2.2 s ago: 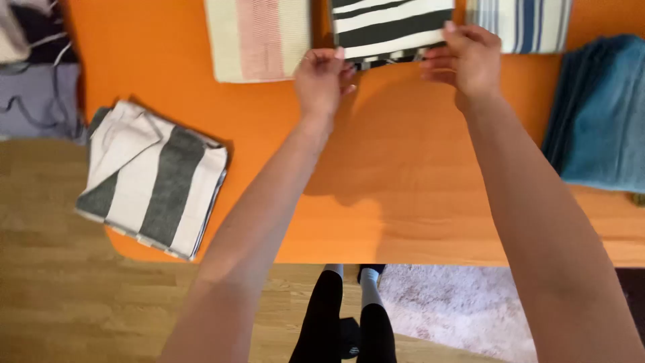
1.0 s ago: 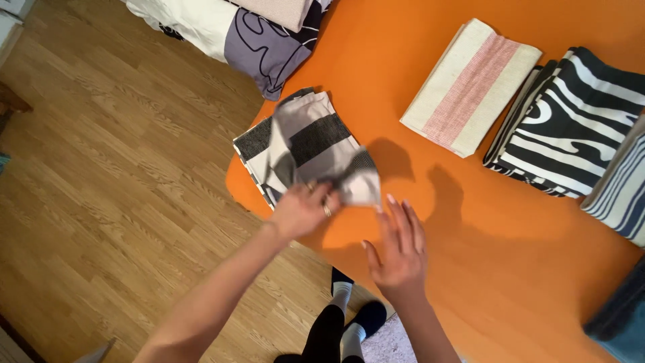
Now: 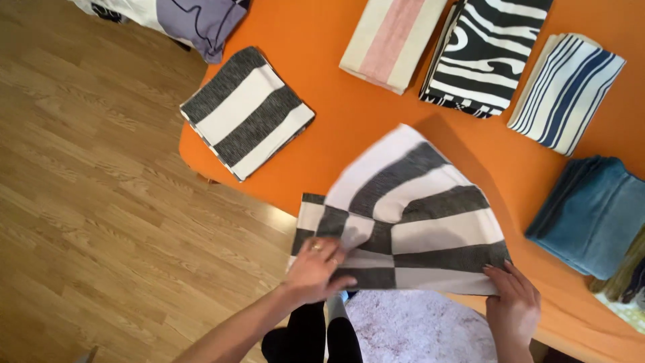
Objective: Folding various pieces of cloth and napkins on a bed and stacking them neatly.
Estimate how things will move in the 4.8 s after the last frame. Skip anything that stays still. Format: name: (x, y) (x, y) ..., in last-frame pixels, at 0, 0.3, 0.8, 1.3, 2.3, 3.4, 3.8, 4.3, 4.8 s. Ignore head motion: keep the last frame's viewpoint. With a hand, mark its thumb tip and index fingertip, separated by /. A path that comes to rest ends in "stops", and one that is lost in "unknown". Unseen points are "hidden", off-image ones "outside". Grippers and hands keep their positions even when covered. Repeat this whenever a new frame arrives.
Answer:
pale pink and gray striped cloth: (405, 224) (406, 240) (393, 245) (416, 298) outside outside outside outside outside
left hand: (354, 280)/(345, 252) (335, 248)/(323, 228) (335, 252)/(347, 248) (321, 275)/(342, 263) outside outside outside outside (253, 116)/(315, 97)
right hand: (503, 299)/(486, 271) (474, 289)/(476, 263) (386, 265)/(390, 257) (513, 300)/(513, 291) outside outside outside outside outside

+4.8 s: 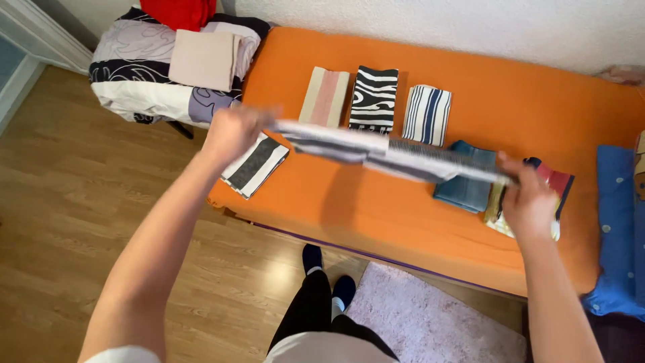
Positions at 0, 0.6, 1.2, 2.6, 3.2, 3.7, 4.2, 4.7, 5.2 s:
pale pink and gray striped cloth: (383, 153) (357, 206) (363, 189) (362, 197) (362, 195) (354, 207) (377, 187) (422, 141) (381, 191)
left hand: (258, 120)/(276, 111) (274, 241)/(284, 240) (297, 195)/(295, 201) (291, 183)/(288, 186) (299, 176)/(291, 166) (364, 196)/(359, 188) (389, 173)/(384, 170) (377, 163)/(371, 166) (355, 199)/(353, 203)
right hand: (520, 190)/(507, 165) (425, 288)/(412, 270) (431, 237)/(428, 244) (439, 215)/(441, 221) (426, 206)/(435, 205) (354, 235)/(353, 229) (384, 206)/(388, 200) (414, 177)/(416, 178) (390, 221)/(388, 229)

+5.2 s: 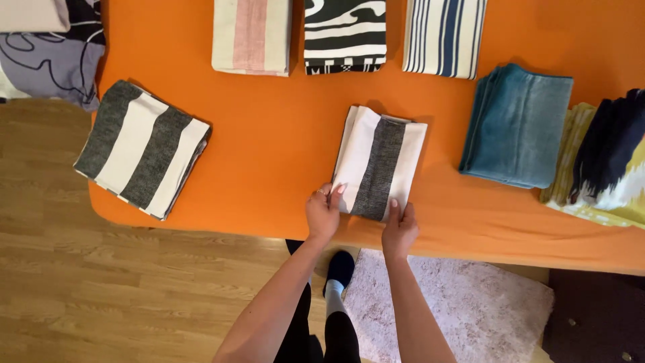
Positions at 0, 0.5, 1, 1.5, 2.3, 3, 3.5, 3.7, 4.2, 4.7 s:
pale pink and gray striped cloth: (379, 165) (376, 173) (381, 169) (370, 160) (375, 173) (392, 96) (358, 9) (357, 16) (354, 10) (354, 10)
left hand: (340, 187)/(339, 192) (357, 173)/(341, 165) (354, 150)/(342, 139) (380, 230)/(376, 216) (335, 185)/(324, 181) (347, 138)/(343, 112) outside outside/(313, 9) (308, 61)/(304, 49) (189, 126)/(210, 117)
right hand: (395, 204)/(394, 214) (395, 188)/(400, 193) (414, 166)/(423, 165) (338, 207)/(327, 185) (411, 192)/(415, 195) (398, 148)/(411, 137) outside outside (423, 60)/(425, 54) (283, 178)/(285, 178)

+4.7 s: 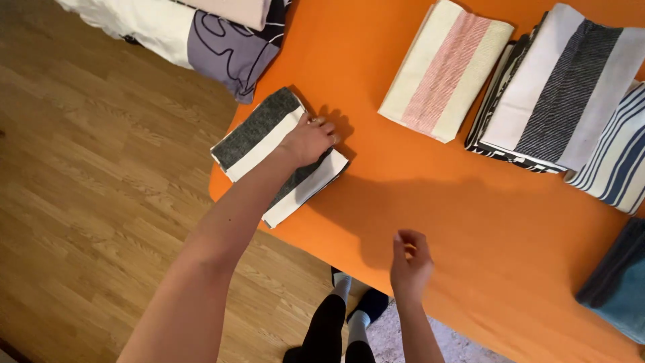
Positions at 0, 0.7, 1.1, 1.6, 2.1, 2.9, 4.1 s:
white and charcoal striped cloth: (274, 156) (377, 279) (410, 269) (430, 303) (454, 329) (475, 317) (409, 224)
left hand: (312, 144)/(333, 141) outside (416, 322)/(394, 288) (427, 326)/(423, 328) (300, 247)/(300, 241) (264, 216)/(261, 208) (530, 212)/(517, 209)
right hand: (399, 236)/(399, 235) (426, 263)/(448, 304) (416, 313)/(427, 285) (429, 329)/(419, 332) outside/(557, 361) outside (533, 242)/(529, 245)

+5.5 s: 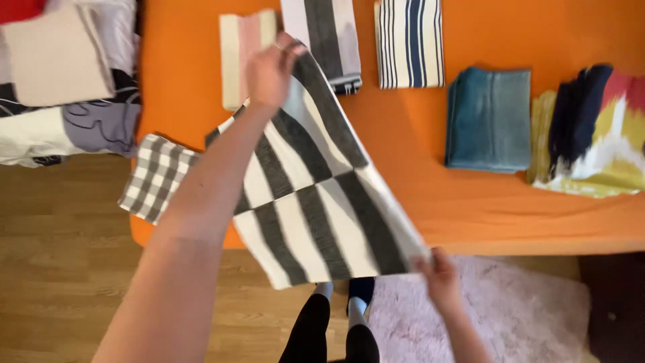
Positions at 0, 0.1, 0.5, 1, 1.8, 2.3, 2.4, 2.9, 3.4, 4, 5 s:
white and charcoal striped cloth: (314, 182) (321, 161) (319, 124) (331, 196) (338, 178) (331, 177) (331, 177) (331, 177) (328, 199) (333, 178) (330, 180)
left hand: (302, 49)/(295, 47) (253, 0)/(249, 4) (37, 106)/(44, 131) (232, 269)/(240, 266) (248, 225)/(252, 229) (323, 248)/(313, 206) (306, 246)/(295, 203) (253, 238)/(265, 220) (234, 256)/(245, 242) (237, 184)/(240, 187) (311, 180)/(309, 157)
right hand: (416, 260)/(424, 265) (453, 230)/(457, 230) (523, 235)/(490, 201) (457, 269)/(434, 258) (433, 201)/(444, 211) (322, 230)/(324, 204) (345, 230)/(350, 194) (416, 226)/(410, 201) (446, 240)/(435, 230) (434, 172)/(440, 182) (316, 180)/(318, 158)

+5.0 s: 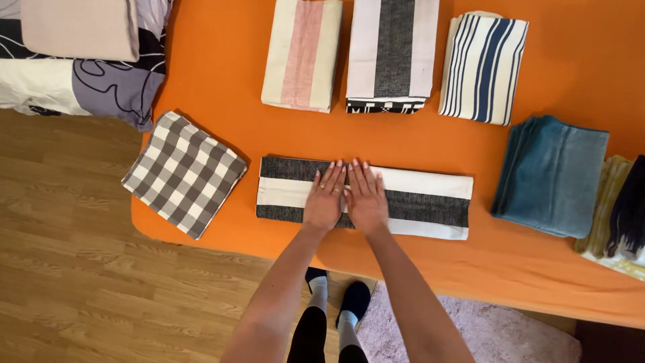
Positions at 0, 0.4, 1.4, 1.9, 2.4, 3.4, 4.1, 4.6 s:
white and charcoal striped cloth: (363, 198) (363, 198) (361, 197) (457, 135) (380, 187) (382, 187) (382, 187) (381, 197)
left hand: (341, 191)/(344, 166) (322, 188)/(306, 158) (380, 175)/(371, 167) (468, 90)/(452, 101) (351, 219)/(343, 222) (386, 256)/(401, 238) (383, 230)/(390, 209) (370, 199)/(360, 190)
right hand: (346, 192)/(352, 167) (415, 192)/(438, 166) (362, 218)/(358, 213) (461, 178)/(475, 159) (398, 227)/(400, 227) (368, 225)/(348, 207) (391, 147)/(393, 118) (383, 208)/(392, 202)

